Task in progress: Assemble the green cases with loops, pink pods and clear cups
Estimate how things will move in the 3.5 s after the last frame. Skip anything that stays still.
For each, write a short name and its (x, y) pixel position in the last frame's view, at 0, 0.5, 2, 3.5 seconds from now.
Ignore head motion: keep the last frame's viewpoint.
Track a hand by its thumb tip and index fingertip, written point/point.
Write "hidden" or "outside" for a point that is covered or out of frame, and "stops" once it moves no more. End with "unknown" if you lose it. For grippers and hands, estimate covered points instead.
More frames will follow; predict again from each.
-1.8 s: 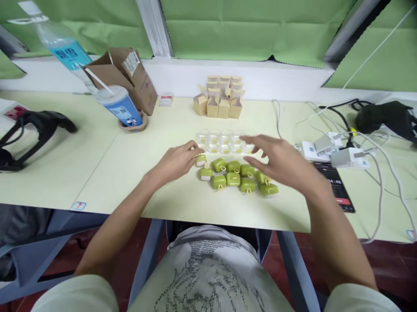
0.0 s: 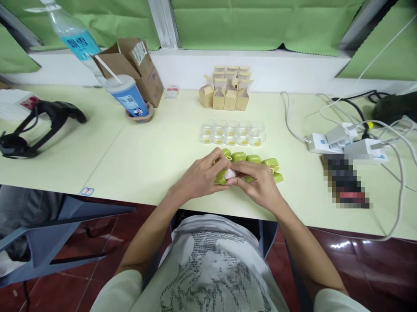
green case with loop: (222, 177) (218, 181) (196, 164) (196, 162)
pink pod: (230, 174) (226, 178) (244, 151) (280, 153)
left hand: (235, 184)/(227, 171) (226, 188)/(222, 177) (195, 170)/(201, 154) (199, 118)/(193, 112)
right hand: (225, 180)/(223, 173) (220, 182)/(221, 180) (241, 158)/(239, 149) (269, 121)/(270, 113)

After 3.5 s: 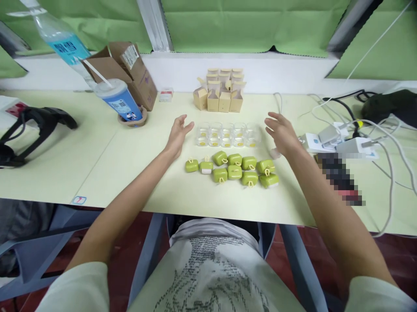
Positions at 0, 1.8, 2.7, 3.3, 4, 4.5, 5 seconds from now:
left hand: (194, 121)/(188, 115) (220, 143)/(224, 125) (225, 150)/(231, 117) (210, 146)/(219, 112) (200, 151)/(206, 115) (200, 144)/(201, 118) (194, 156)/(197, 132)
right hand: (264, 123)/(265, 114) (240, 126)/(239, 118) (240, 149)/(242, 119) (235, 152)/(238, 117) (234, 152)/(236, 116) (240, 149)/(246, 120) (282, 144)/(285, 131)

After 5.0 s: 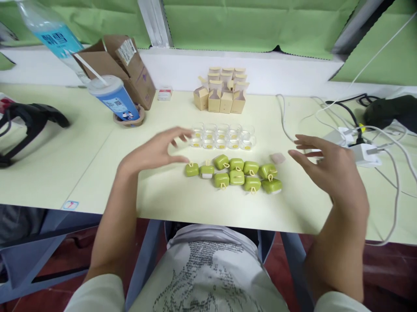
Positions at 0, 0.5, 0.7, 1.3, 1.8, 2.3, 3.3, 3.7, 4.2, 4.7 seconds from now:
green case with loop: (192, 170) (191, 160) stops
green case with loop: (207, 171) (207, 171) (207, 171) (207, 173) (221, 173) (216, 177) (211, 179) (196, 178) (193, 182) (193, 183)
pink pod: (278, 158) (278, 158) (278, 158) (278, 158) (278, 158) (278, 158) (278, 158) (278, 158) (274, 145) (265, 144)
pink pod: (207, 176) (207, 176) (207, 176) (218, 177) (231, 177) (259, 166) (313, 143) (290, 154) (284, 148) (275, 147)
left hand: (195, 160)/(198, 135) (189, 163)/(197, 154) (191, 162)/(200, 156) (206, 177)/(208, 171) (228, 180)/(230, 172) (217, 179)/(224, 171) (209, 173)/(209, 171) (191, 172)/(193, 177) stops
right hand: (287, 150)/(290, 135) (260, 169)/(254, 164) (245, 174)/(238, 169) (236, 179)/(230, 179) (229, 180)/(223, 171) (224, 186)/(214, 175) (295, 151)/(303, 133) (283, 163)/(279, 148) (273, 150)/(270, 144) (260, 131)/(256, 126)

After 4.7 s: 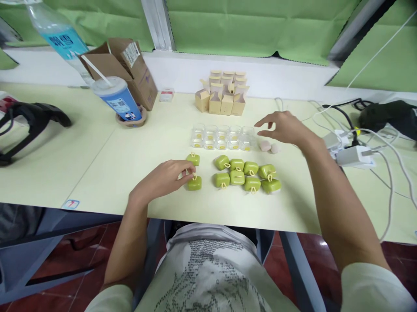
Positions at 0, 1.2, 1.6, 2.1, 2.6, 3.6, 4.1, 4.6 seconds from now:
green case with loop: (194, 183) (194, 183) (195, 180) (190, 173) hidden hidden (189, 173) (189, 173)
green case with loop: (222, 162) (222, 162) (222, 162) (222, 162) (225, 164) (223, 169) (215, 163) (209, 158)
left hand: (192, 174)/(193, 177) (192, 171)/(194, 173) (193, 185)/(196, 174) (189, 178)/(191, 167) (209, 168)/(229, 162) (226, 172)/(232, 157) (221, 174)/(227, 163) (214, 164)/(219, 150)
right hand: (260, 133)/(256, 128) (272, 149)/(268, 143) (272, 149)/(269, 141) (264, 149)/(261, 145) (284, 147)/(279, 131) (238, 174)/(225, 161) (234, 177)/(224, 168) unknown

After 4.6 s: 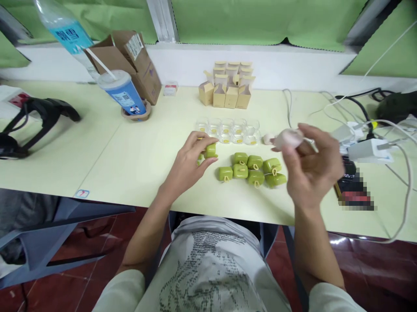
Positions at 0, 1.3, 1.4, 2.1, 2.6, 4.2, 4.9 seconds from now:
green case with loop: (225, 173) (227, 172) (219, 169) (228, 159) (229, 155) (215, 173) (208, 171)
pink pod: hidden hidden hidden (236, 163) (237, 156) (311, 140) (298, 140)
left hand: (216, 157)/(221, 143) (224, 176)/(229, 161) (217, 169)/(222, 164) (233, 167)/(236, 147) (231, 162)/(229, 149) (217, 179)/(219, 172) (210, 179)/(214, 172)

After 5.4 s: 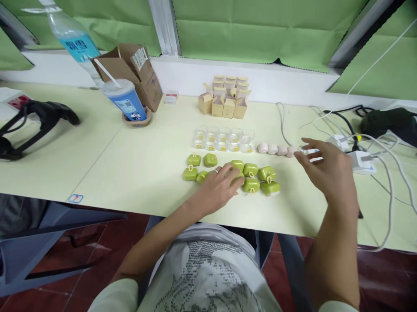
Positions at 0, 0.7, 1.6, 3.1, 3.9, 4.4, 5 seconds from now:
green case with loop: (237, 179) (229, 166) (226, 168) hidden (217, 178) stops
green case with loop: (237, 166) (237, 166) (237, 166) (237, 166) (235, 162) (237, 171) (244, 170)
pink pod: hidden (232, 176) hidden (263, 157) (265, 157) stops
left hand: (234, 189)/(239, 179) (230, 170)/(234, 163) (224, 171)/(232, 163) (213, 180)/(219, 181) (219, 169)/(224, 158) (232, 177)/(236, 162) (232, 175)/(242, 165)
right hand: (293, 153)/(298, 140) (233, 182)/(229, 164) (234, 176)/(228, 161) (260, 157)/(268, 154) (235, 172)/(232, 157) (235, 176)/(230, 165) (241, 173)/(238, 171)

